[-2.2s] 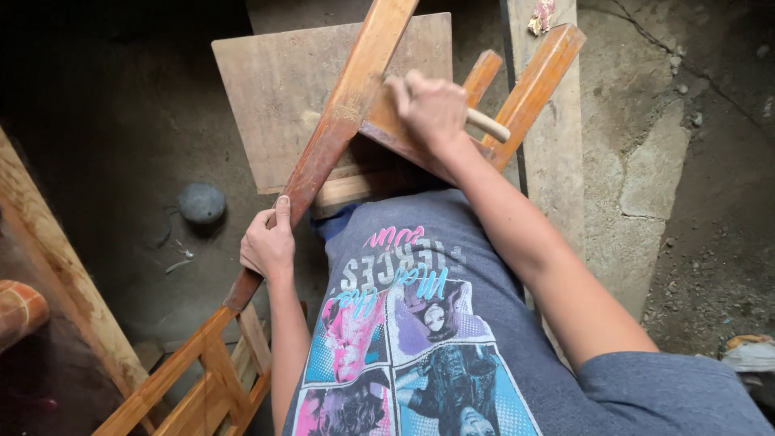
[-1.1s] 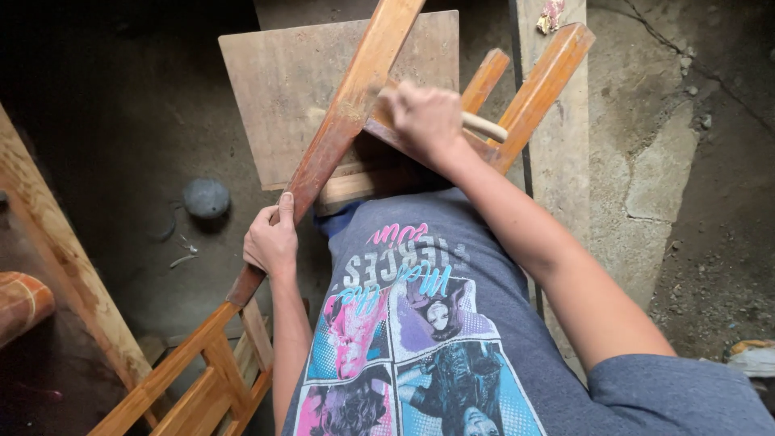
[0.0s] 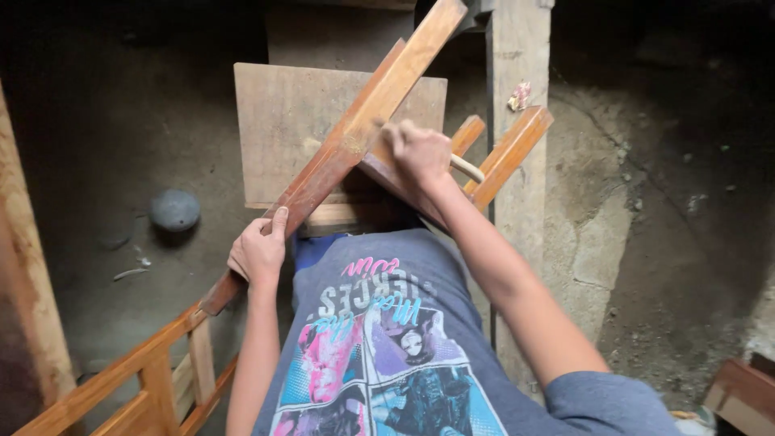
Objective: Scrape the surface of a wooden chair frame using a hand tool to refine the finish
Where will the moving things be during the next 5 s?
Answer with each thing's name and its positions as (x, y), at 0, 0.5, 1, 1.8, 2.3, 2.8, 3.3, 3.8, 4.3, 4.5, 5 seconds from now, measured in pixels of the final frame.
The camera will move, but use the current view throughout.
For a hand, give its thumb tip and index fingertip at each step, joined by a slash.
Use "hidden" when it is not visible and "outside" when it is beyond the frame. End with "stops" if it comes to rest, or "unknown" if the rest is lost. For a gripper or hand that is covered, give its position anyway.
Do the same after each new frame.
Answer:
small wooden chair frame with worn varnish: (373, 157) (365, 161) (364, 163) (359, 162) (359, 163) (362, 161) (366, 157) (376, 152) (387, 150) stops
scraping knife with pale wooden handle: (434, 150) (423, 155) (423, 155) (424, 143) (422, 147) (440, 131) (441, 127) (440, 117) (457, 122) (460, 118) (449, 134)
right hand: (391, 129)/(405, 141) (379, 130)/(398, 143) (377, 131)/(398, 142) (382, 121)/(400, 130) (379, 127)/(398, 136) (405, 99)/(424, 117) (395, 107)/(413, 97) (396, 99)/(418, 112) (425, 110)/(436, 119) (427, 92)/(440, 107) (403, 127)/(425, 139)

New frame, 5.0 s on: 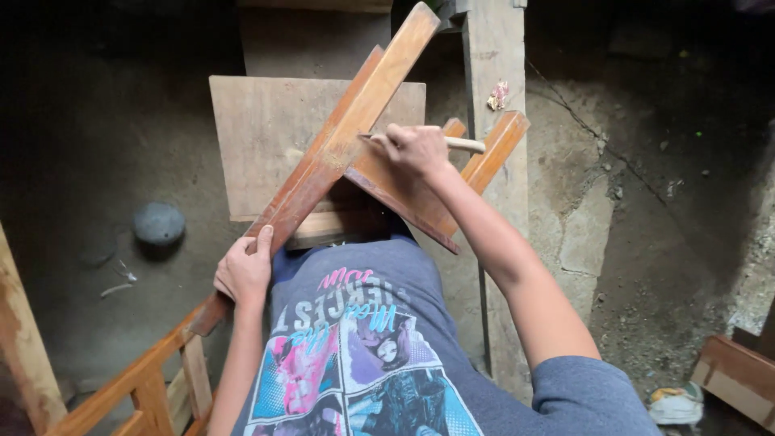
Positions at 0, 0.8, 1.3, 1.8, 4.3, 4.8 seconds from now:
small wooden chair frame with worn varnish: (366, 163) (378, 175) (381, 176) (384, 174) (393, 166) (394, 167)
scraping knife with pale wooden handle: (424, 140) (447, 245) (426, 232) (423, 193) (442, 55) (444, 60)
left hand: (269, 229)/(258, 243) (276, 127)/(261, 111) (293, 86)/(282, 77) (364, 182)/(366, 165) (356, 115)/(345, 126) (355, 117)/(347, 129)
right hand: (378, 136)/(401, 146) (460, 218)/(448, 223) (454, 213)/(439, 205) (396, 176)/(402, 184) (440, 47)/(443, 80) (443, 53)/(441, 81)

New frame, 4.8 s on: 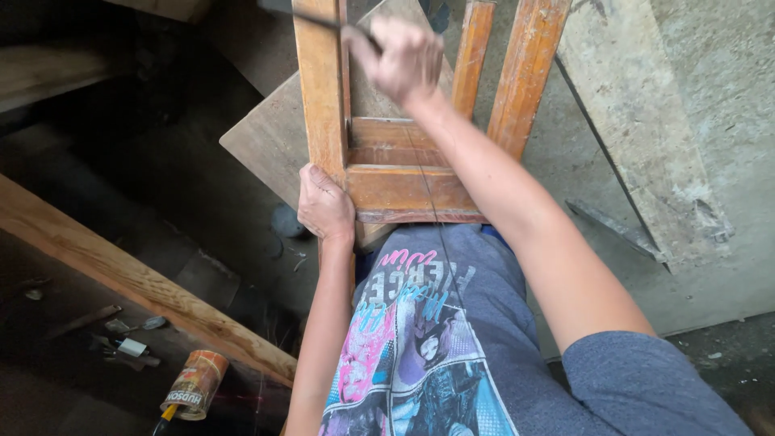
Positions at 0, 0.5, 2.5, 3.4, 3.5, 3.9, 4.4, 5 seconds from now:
scraping knife with pale wooden handle: (360, 36) (368, 14) hidden (365, 100) (364, 134) (363, 109) (363, 138) (383, 110)
left hand: (312, 169)/(319, 173) (309, 172)/(315, 168) (324, 247)/(326, 255) stops

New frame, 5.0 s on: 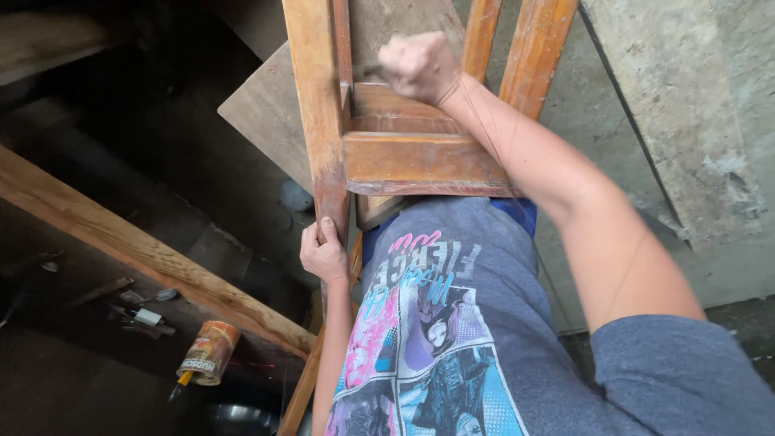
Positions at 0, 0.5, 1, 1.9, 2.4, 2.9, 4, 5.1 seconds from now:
scraping knife with pale wooden handle: (385, 70) (397, 76) outside hidden hidden (355, 19) (377, 109) (382, 115)
right hand: (371, 76)/(395, 77) (379, 80)/(404, 85) (376, 10)/(390, 15) (344, 45)/(353, 59) unknown

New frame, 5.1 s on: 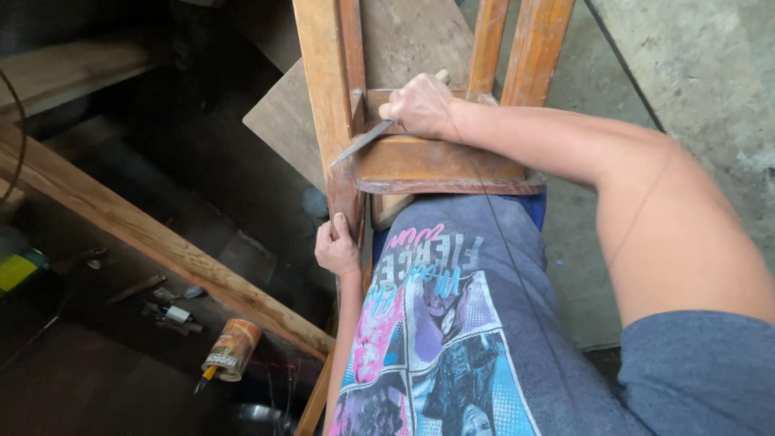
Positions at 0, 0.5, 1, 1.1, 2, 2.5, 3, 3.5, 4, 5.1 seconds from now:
scraping knife with pale wooden handle: (390, 121) (395, 78) (388, 119) (387, 127) (399, 109) (402, 76) (404, 43) (378, 55) hidden (549, 175)
left hand: (336, 218)/(339, 230) (336, 218)/(336, 232) (338, 219)/(340, 236) (338, 220)/(340, 235) (339, 218)/(340, 235) (341, 214)/(337, 226) (338, 220)/(337, 234) (337, 219)/(336, 233) (338, 220)/(331, 233) (363, 144)/(344, 108)
right hand: (400, 106)/(402, 115) (411, 80)/(395, 88) (399, 115)/(394, 122) (403, 118)/(397, 126) (408, 90)/(418, 111) (449, 33)/(430, 38) (429, 58)/(413, 65) (405, 55)/(390, 57) unknown

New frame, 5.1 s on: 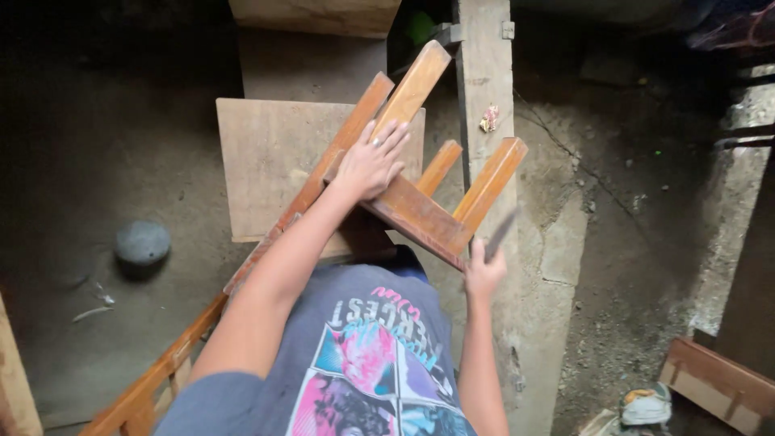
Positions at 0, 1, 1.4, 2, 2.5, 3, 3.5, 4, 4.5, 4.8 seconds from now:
small wooden chair frame with worn varnish: (390, 197) (347, 189) (344, 205) (348, 185) (355, 185) (342, 189) (346, 187) (331, 190) stops
scraping knife with pale wooden handle: (490, 248) (397, 194) (430, 187) (429, 161) (422, 163) (397, 163) (379, 166) (455, 80) (378, 190) (380, 199)
left hand: (405, 165)/(410, 136) (250, 277)/(241, 268) (197, 318)/(214, 333) (203, 298)/(211, 323) (226, 301)/(223, 304) (257, 299)/(236, 297) (245, 296)/(227, 304) (283, 253)/(257, 266) (287, 254)/(260, 270) (290, 254)/(263, 269)
right hand: (482, 239)/(482, 244) (393, 191)/(394, 191) (412, 184)/(420, 186) (422, 148)/(423, 162) (408, 160)/(413, 162) (373, 147)/(391, 160) (354, 149)/(376, 168) (398, 76)/(402, 69) (341, 177)/(334, 170) (343, 195)/(336, 180)

